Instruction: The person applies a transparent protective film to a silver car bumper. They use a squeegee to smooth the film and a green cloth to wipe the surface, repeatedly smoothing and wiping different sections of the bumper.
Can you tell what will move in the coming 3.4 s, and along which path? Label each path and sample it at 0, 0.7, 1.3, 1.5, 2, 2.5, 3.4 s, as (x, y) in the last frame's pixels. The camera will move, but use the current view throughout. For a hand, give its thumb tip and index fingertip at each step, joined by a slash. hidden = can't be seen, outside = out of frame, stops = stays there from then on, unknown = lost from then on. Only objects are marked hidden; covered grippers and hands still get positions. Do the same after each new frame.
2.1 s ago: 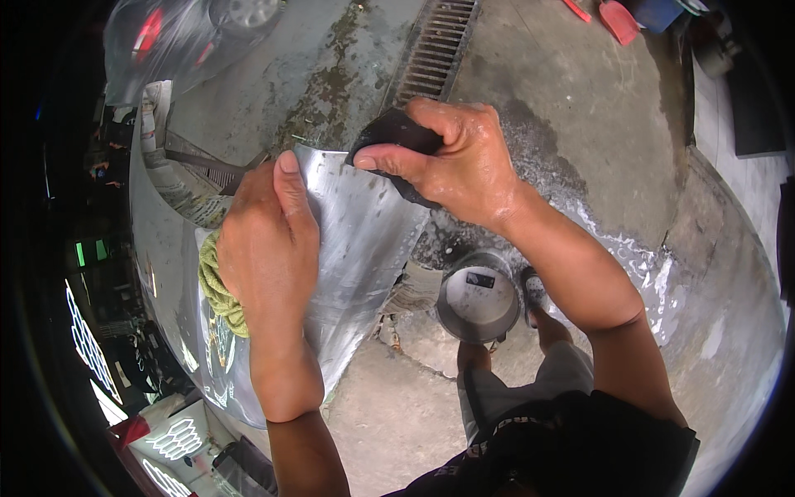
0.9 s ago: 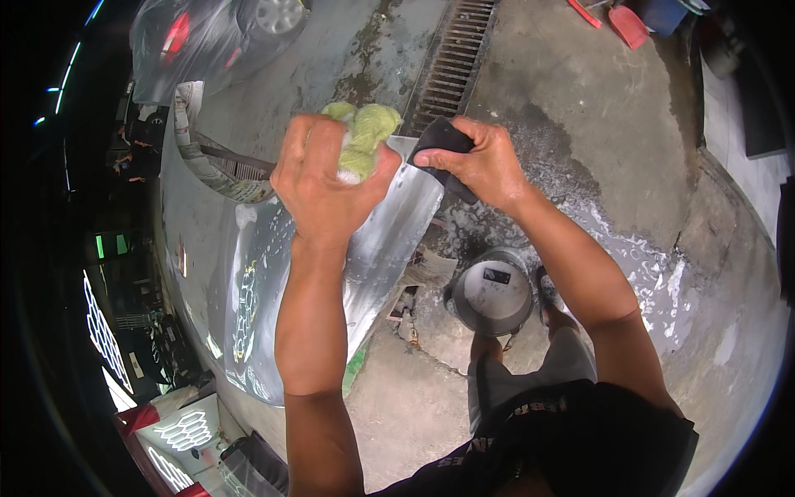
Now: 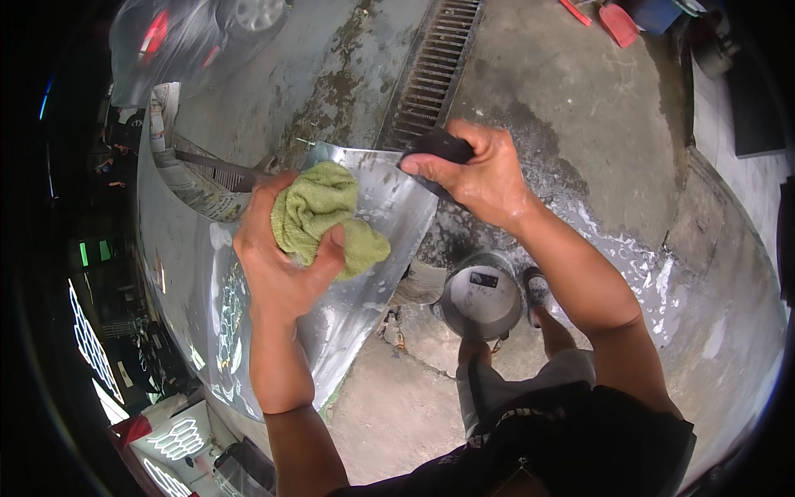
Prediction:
right hand: (399, 166)/(436, 162) (394, 157)/(422, 167) (388, 156)/(411, 163) (392, 156)/(414, 163) (395, 155)/(418, 164) (389, 154)/(420, 167) (395, 150)/(421, 162)

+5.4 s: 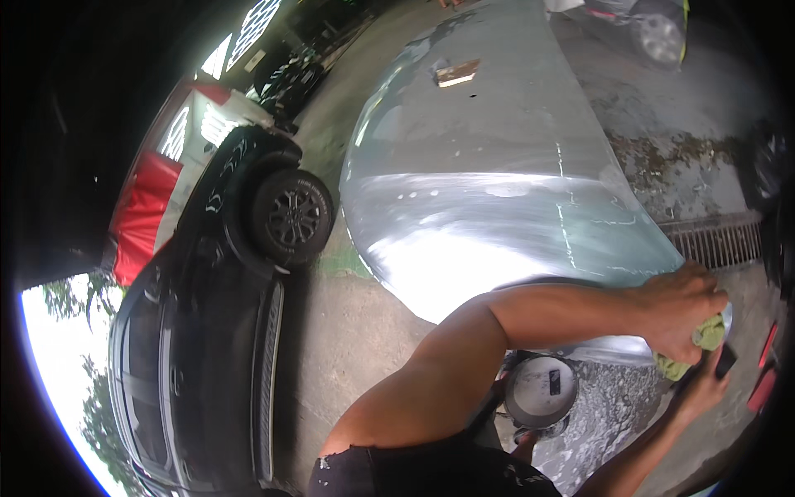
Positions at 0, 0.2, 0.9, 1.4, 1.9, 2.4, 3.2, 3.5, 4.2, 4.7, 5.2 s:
green cloth: (698, 342) (698, 346) (706, 329) (692, 315) (696, 314) (698, 312) (693, 316) stops
flat black squeegee pad: (723, 362) (730, 358) (733, 338) (723, 325) (708, 328) (720, 355) (710, 367) (708, 366) (705, 374) (688, 369) (701, 367)
left hand: (687, 352)/(707, 309) (691, 352)/(708, 309) (697, 343)/(714, 297) (683, 332)/(703, 285) (681, 333)/(703, 288) stops
right hand: (722, 339)/(721, 344) (727, 336)/(722, 344) (725, 318)/(722, 337) (715, 310)/(733, 325) (711, 312)/(710, 319) (722, 356)/(720, 336) (728, 368)/(717, 341) (719, 365)/(716, 337) (729, 375)/(721, 351) (700, 363)/(700, 344) (706, 370)/(709, 341)

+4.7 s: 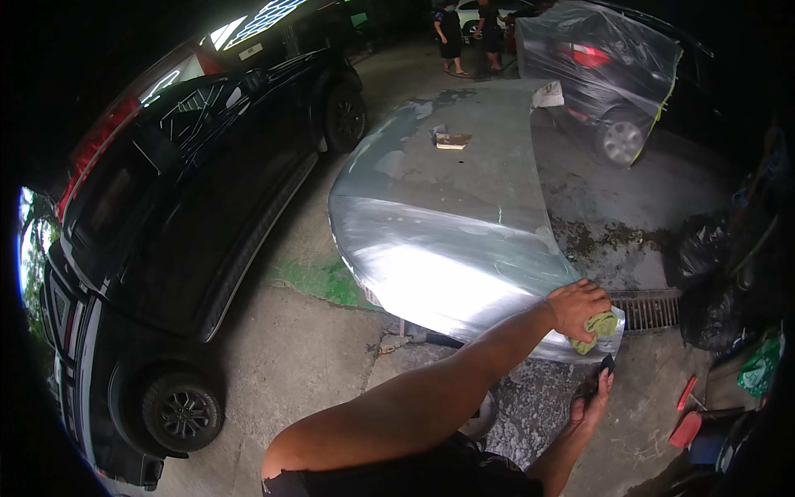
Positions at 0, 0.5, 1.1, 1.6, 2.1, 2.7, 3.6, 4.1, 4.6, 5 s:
right hand: (608, 372)/(608, 362) (614, 375)/(616, 358) (616, 373)/(611, 366) (609, 371)/(600, 378) (614, 376)/(603, 384) (611, 376)/(601, 385) (609, 376)/(600, 386) (610, 376)/(599, 386) (611, 374)/(602, 379) (612, 373)/(604, 375)

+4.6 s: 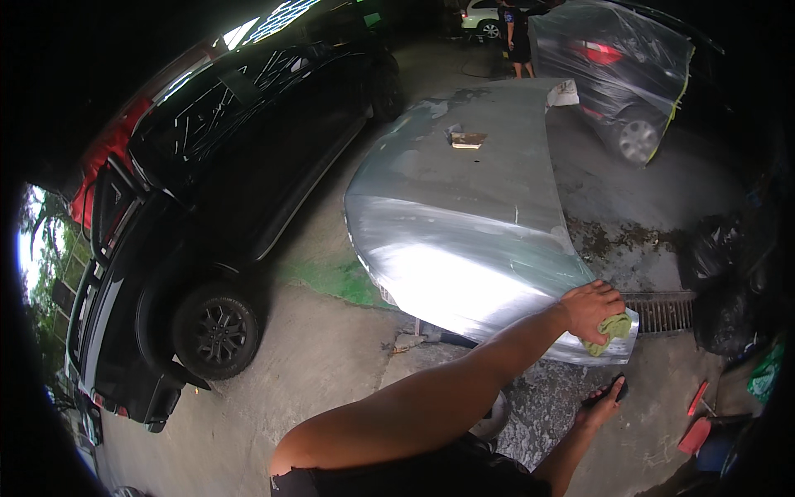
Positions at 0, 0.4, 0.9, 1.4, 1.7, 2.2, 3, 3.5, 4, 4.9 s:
green cloth: (611, 329) (611, 329) (610, 330) (593, 316) stops
flat black squeegee pad: (612, 391) (615, 388) (612, 392) (606, 387) (613, 367) (620, 356) (626, 346) (630, 344) (626, 353) (626, 355)
left hand: (598, 341)/(617, 312) (600, 341)/(619, 312) (597, 343)/(617, 313) (588, 316)/(607, 296) (591, 312)/(617, 299) (593, 317)/(614, 298) (584, 320)/(610, 300) stops
right hand: (623, 378)/(614, 383) (624, 376)/(616, 379) (620, 380)/(612, 383) (614, 375)/(604, 379) (615, 350)/(610, 358) (622, 335)/(616, 351) (621, 331)/(620, 355) stops

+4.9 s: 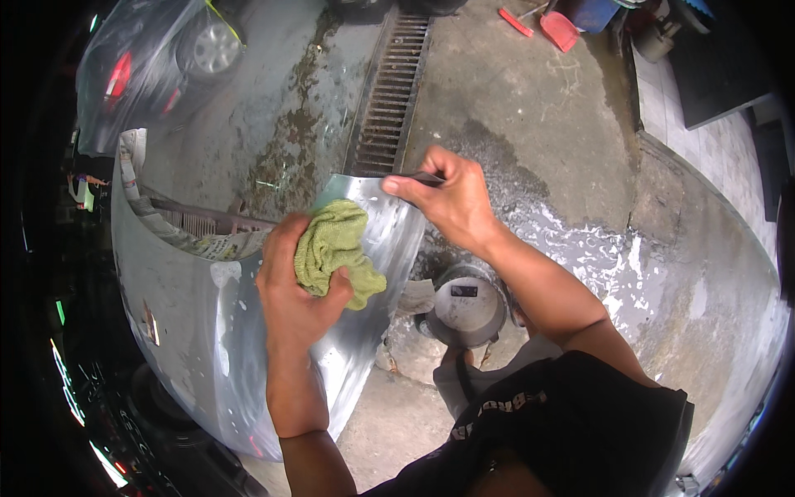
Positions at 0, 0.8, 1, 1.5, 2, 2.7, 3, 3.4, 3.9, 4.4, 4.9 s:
flat black squeegee pad: (422, 179) (428, 184) (415, 176) (418, 176) (410, 174) (428, 186) (427, 188) (405, 163) (400, 156) (410, 168) (448, 168)
right hand: (376, 181)/(422, 187) (387, 184)/(423, 194) (379, 177)/(421, 191) (383, 180)/(424, 195) (379, 181)/(421, 192) (390, 186)/(429, 197) (384, 188)/(421, 195) (371, 178)/(412, 185) (366, 173)/(411, 180) (374, 173)/(416, 185) (433, 178)/(426, 153)

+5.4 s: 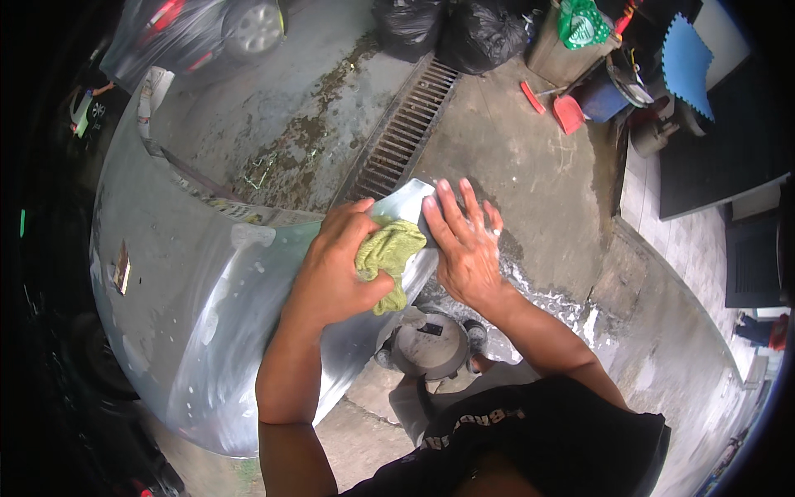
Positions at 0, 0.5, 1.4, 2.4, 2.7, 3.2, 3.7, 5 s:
green cloth: (390, 256) (393, 255) (386, 207) (395, 205) (415, 250) (263, 287) (288, 309) (288, 309)
flat black squeegee pad: (432, 226) (437, 210) (580, 280) (596, 314) (596, 314) (586, 316) (580, 286) (386, 385)
left hand: (380, 268)/(374, 229) (393, 266)/(380, 223) (400, 228)/(392, 204) (425, 231)/(429, 209) (430, 283)/(439, 281) (284, 291)/(259, 258) (457, 351)/(448, 334) (394, 399)/(399, 396)
right hand: (447, 235)/(422, 192) (455, 219)/(425, 176) (579, 289)/(576, 269) (594, 318)/(598, 300) (597, 312)/(597, 301) (582, 316)/(582, 312) (580, 282)/(585, 271) (397, 383)/(360, 365)

